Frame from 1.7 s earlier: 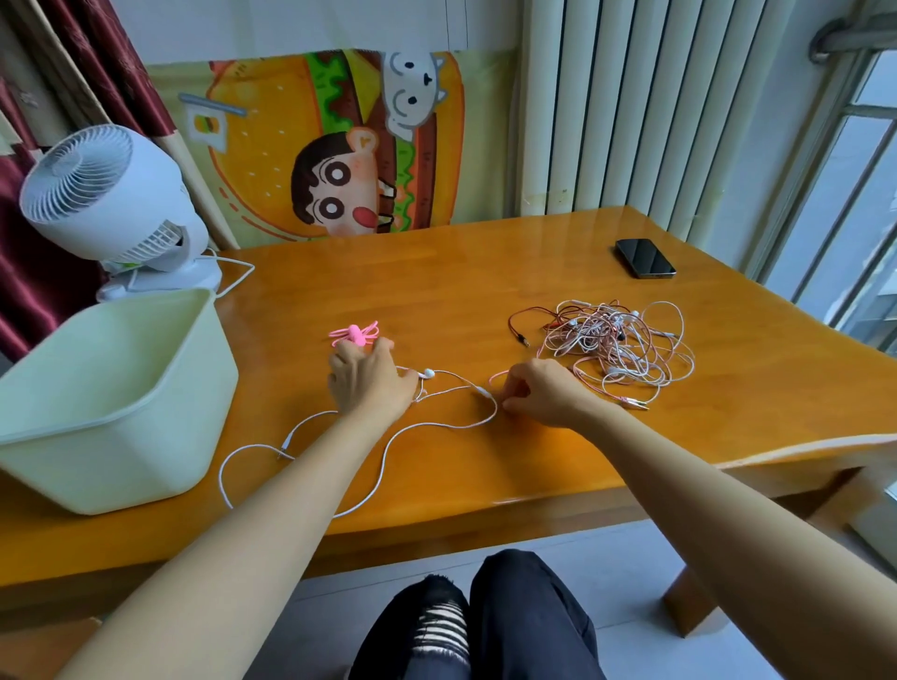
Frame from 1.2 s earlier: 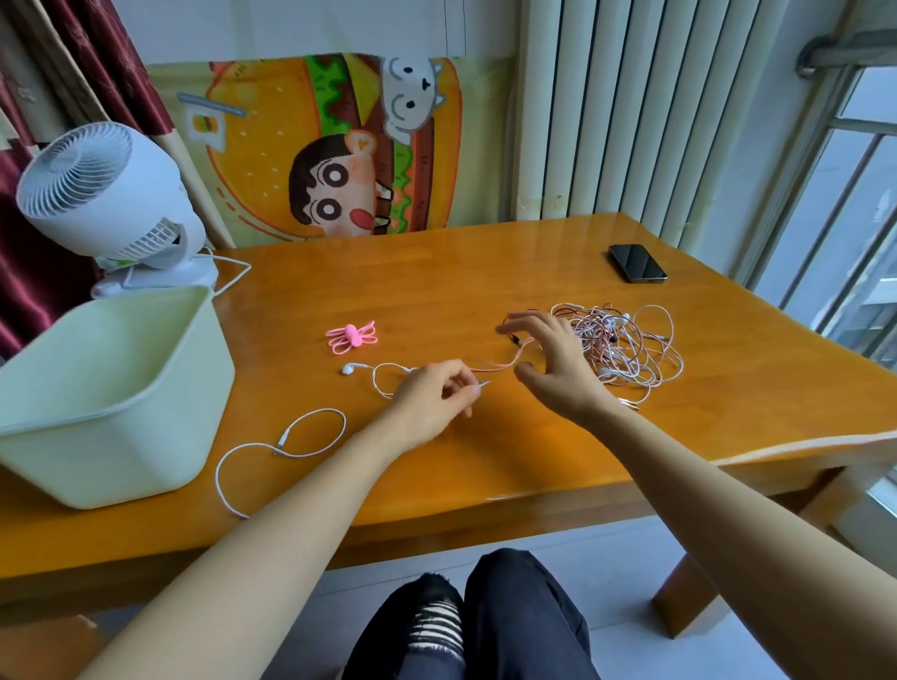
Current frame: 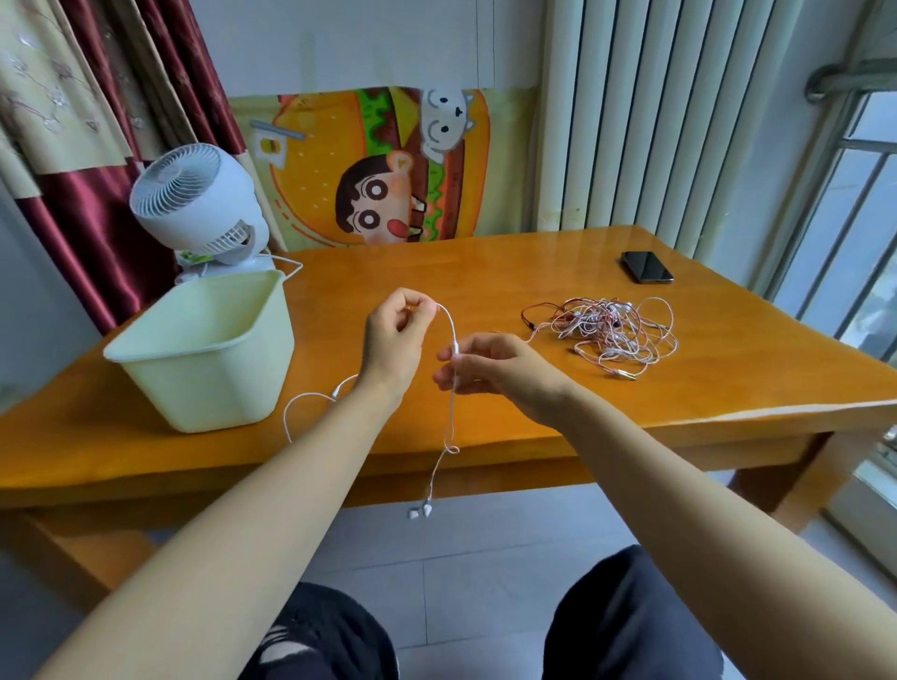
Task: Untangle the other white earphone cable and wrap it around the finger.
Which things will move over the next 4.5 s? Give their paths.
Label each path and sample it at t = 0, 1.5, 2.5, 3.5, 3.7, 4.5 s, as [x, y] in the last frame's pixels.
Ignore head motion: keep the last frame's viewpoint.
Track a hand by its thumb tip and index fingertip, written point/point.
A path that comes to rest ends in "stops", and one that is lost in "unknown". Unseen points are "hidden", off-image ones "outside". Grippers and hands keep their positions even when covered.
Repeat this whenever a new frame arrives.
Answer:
white earphone cable: [451, 344] [455, 412] [487, 431] [462, 401] [435, 376] [444, 325]
left hand: [429, 300]/[435, 311] [452, 383]/[474, 395] [489, 426]/[506, 450] [457, 360]/[473, 380] [450, 319]/[464, 338] [428, 308]/[433, 324]
right hand: [451, 358]/[439, 359] [468, 438]/[476, 456] [514, 369]/[510, 381] [506, 343]/[499, 344] [463, 298]/[442, 313] [448, 311]/[449, 333]

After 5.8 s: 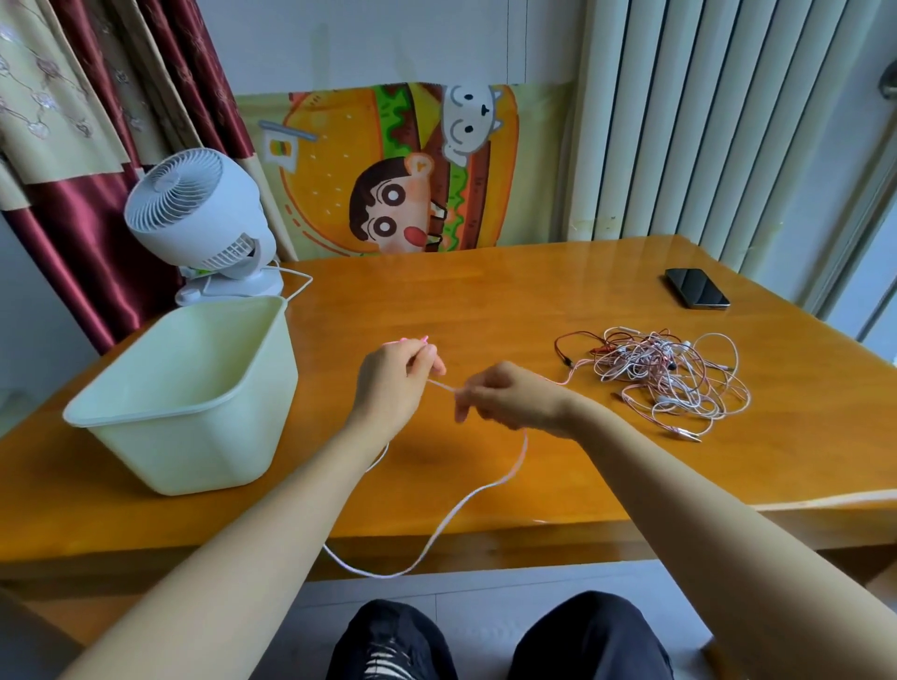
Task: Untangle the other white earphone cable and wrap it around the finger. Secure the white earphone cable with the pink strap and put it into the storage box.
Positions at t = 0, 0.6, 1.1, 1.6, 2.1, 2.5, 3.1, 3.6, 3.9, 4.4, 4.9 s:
white earphone cable: [442, 387] [444, 392] [442, 356] [452, 367] [467, 373] [436, 363] [459, 372] [451, 369] [450, 369] [436, 358] [401, 373]
left hand: [426, 342]/[441, 371] [441, 339]/[452, 366] [435, 313]/[452, 328] [452, 336]/[471, 369] [459, 355]/[469, 393] [428, 321]/[455, 335] [449, 335]/[462, 359] [440, 334]/[459, 356] [427, 339]/[446, 366] [406, 342]/[434, 354] [392, 338]/[403, 362]
right hand: [455, 390]/[457, 417] [456, 394]/[467, 422] [455, 391]/[460, 423] [486, 325]/[482, 348] [476, 354]/[475, 378] [460, 409]/[462, 435] [473, 369]/[468, 400] [462, 361]/[451, 386] [465, 352]/[452, 378] [451, 332]/[452, 356] [397, 343]/[386, 358]

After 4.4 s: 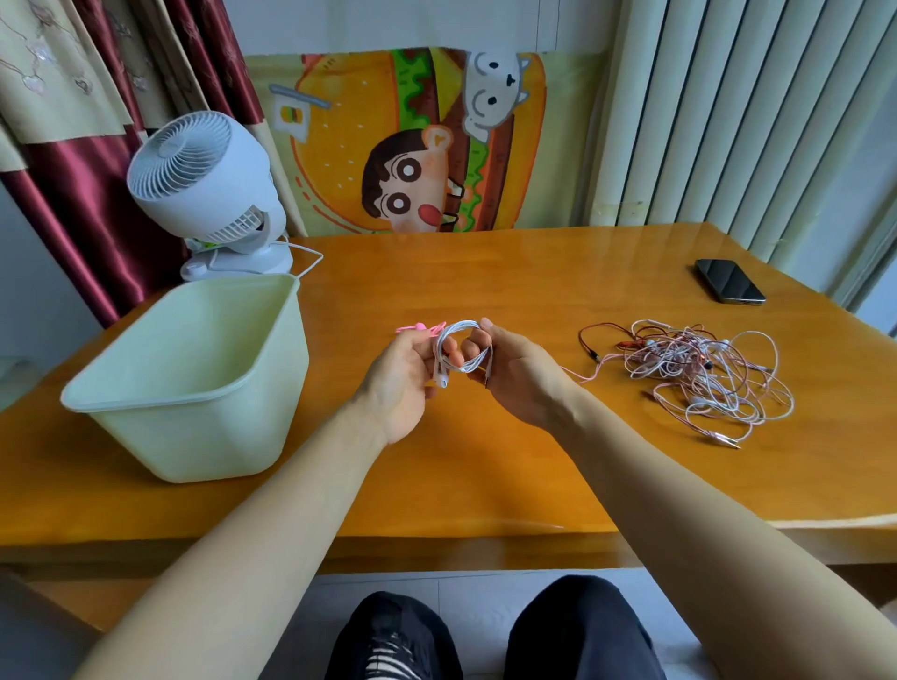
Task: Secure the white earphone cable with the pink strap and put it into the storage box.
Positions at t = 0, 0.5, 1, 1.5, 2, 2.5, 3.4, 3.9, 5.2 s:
white earphone cable: [461, 349] [421, 362] [380, 344] [422, 351] [442, 373] [441, 371] [450, 373] [456, 361] [492, 382]
pink strap: hidden hidden hidden hidden hidden [454, 382] [469, 366] [491, 394] [495, 356]
bunch of pink straps: [421, 329] [421, 329] [416, 335] [460, 364] [472, 382] [485, 378] [504, 346] stops
left hand: [429, 330]/[460, 345] [412, 324]/[424, 350] [357, 325]/[369, 342] [442, 332]/[443, 365] [463, 359]/[449, 394] [460, 357]/[456, 387] [464, 344]/[467, 366] [476, 342]/[484, 356] [479, 351]/[473, 372]
right hand: [478, 321]/[480, 348] [416, 329]/[405, 345] [415, 334]/[427, 333] [460, 376]/[456, 355] [458, 380]/[465, 375] [482, 373]/[477, 370] [467, 365]/[467, 362] [514, 354]/[501, 355] [502, 361]/[517, 389]

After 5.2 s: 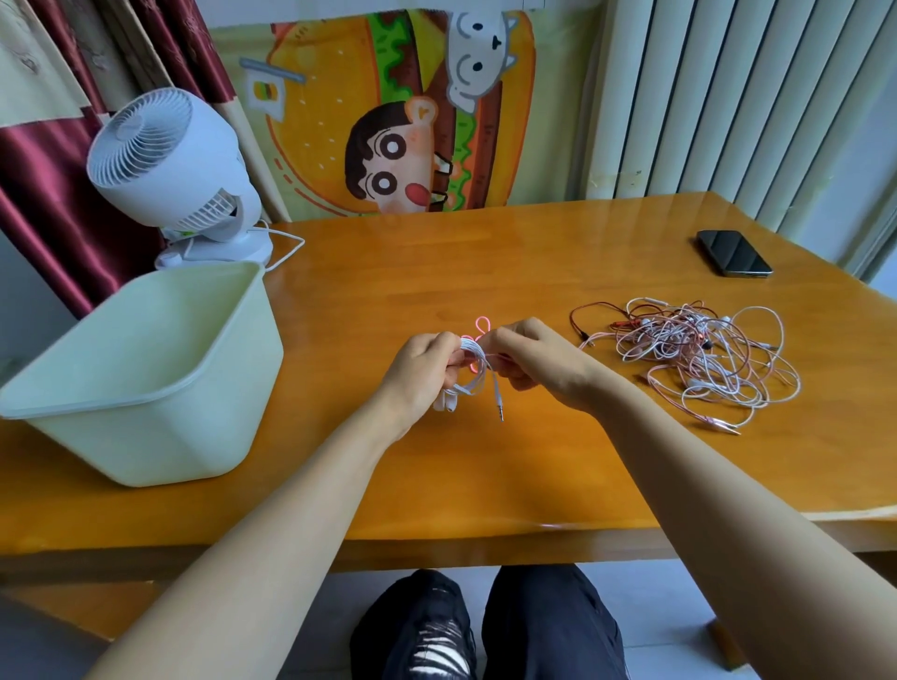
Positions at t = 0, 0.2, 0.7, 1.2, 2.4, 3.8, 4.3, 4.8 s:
white earphone cable: [467, 370] [466, 372] [473, 372] [471, 379] [473, 351] [450, 393] [449, 394] [442, 397]
pink strap: [469, 342] [468, 341] [468, 348] [462, 343] [468, 327] [450, 367] [461, 353] [441, 349]
left hand: [453, 337]/[445, 360] [451, 341]/[442, 363] [468, 347]/[466, 354] [462, 337]/[457, 358] [468, 315]/[475, 335] [466, 375]/[467, 375] [468, 368]/[468, 366] [448, 347]/[440, 387]
right hand: [478, 347]/[494, 377] [468, 358]/[480, 375] [475, 355]/[486, 366] [493, 356]/[477, 367] [475, 335]/[470, 339] [454, 360]/[442, 351] [459, 352]/[461, 353] [449, 362]/[440, 343]

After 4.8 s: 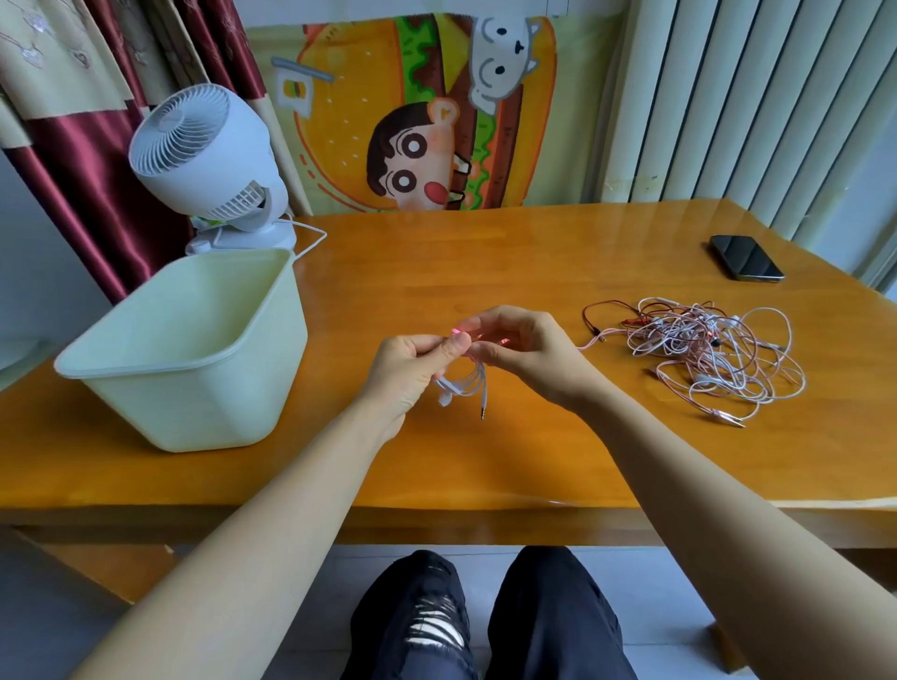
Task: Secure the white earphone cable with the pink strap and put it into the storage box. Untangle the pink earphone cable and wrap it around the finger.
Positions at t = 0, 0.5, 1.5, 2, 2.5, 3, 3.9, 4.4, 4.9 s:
white earphone cable: [461, 379] [457, 380] [191, 267] hidden hidden hidden hidden hidden hidden
pink strap: [461, 334] [458, 349] [186, 273] hidden hidden hidden hidden hidden hidden
bunch of pink straps: [497, 329] [497, 329] [497, 329] [497, 329] [501, 332] [492, 330] [477, 327] stops
tangle of pink, red and white earphones: [704, 348] [704, 348] [704, 348] [704, 348] [704, 348] [704, 348] [704, 348] [688, 337] [685, 347]
left hand: [468, 331]/[459, 370] [456, 323]/[456, 372] [204, 281]/[197, 277] [336, 266]/[359, 272] [513, 353]/[518, 335] [514, 324]/[512, 290] [599, 356]/[605, 362] [624, 356]/[635, 327] [668, 379]/[681, 387]
right hand: [469, 346]/[461, 329] [464, 353]/[452, 347] [249, 310]/[250, 293] [375, 339]/[361, 346] [562, 380]/[546, 375] [589, 356]/[575, 354] [670, 391]/[664, 392] [665, 356]/[654, 357] [659, 350]/[695, 333]

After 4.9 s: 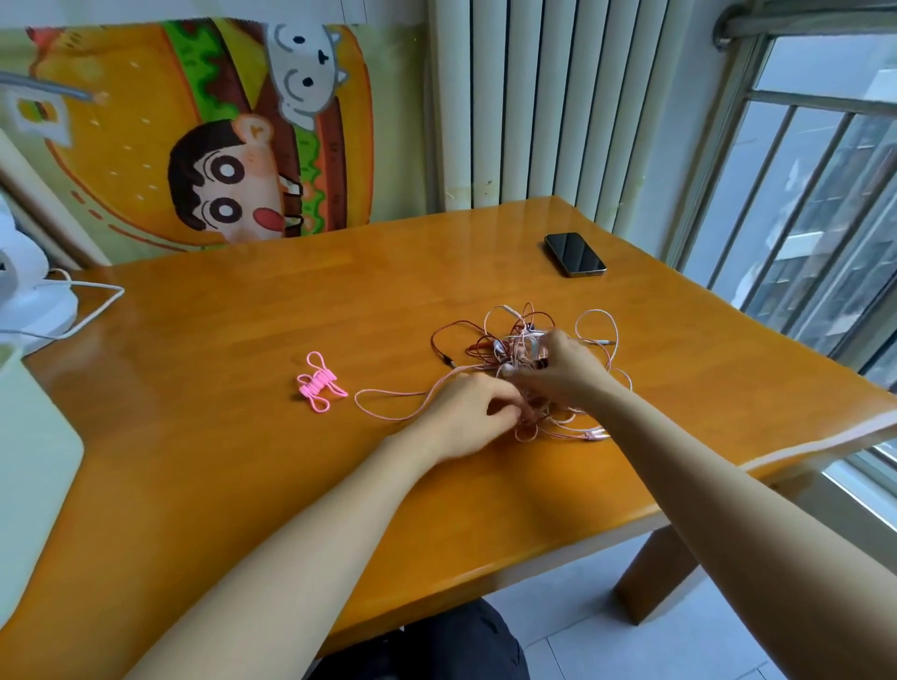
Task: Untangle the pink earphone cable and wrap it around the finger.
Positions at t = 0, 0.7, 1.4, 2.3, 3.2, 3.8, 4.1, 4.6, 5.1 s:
tangle of pink, red and white earphones: [526, 367] [505, 378] [528, 364] [469, 410] [451, 437] stops
left hand: [515, 406]/[529, 409] [457, 369]/[462, 359] [397, 305]/[408, 313] [263, 312]/[281, 314] [358, 336]/[409, 346] [378, 325]/[418, 324] [331, 316]/[358, 328] [342, 335]/[361, 335] [336, 311]/[354, 314]
right hand: [506, 371]/[538, 344] [541, 371]/[524, 364] [587, 319]/[570, 292] [462, 237]/[447, 250] [411, 396]/[411, 420] [378, 367]/[382, 388] [446, 393]/[437, 367] [449, 373]/[425, 375] [413, 371]/[410, 357]

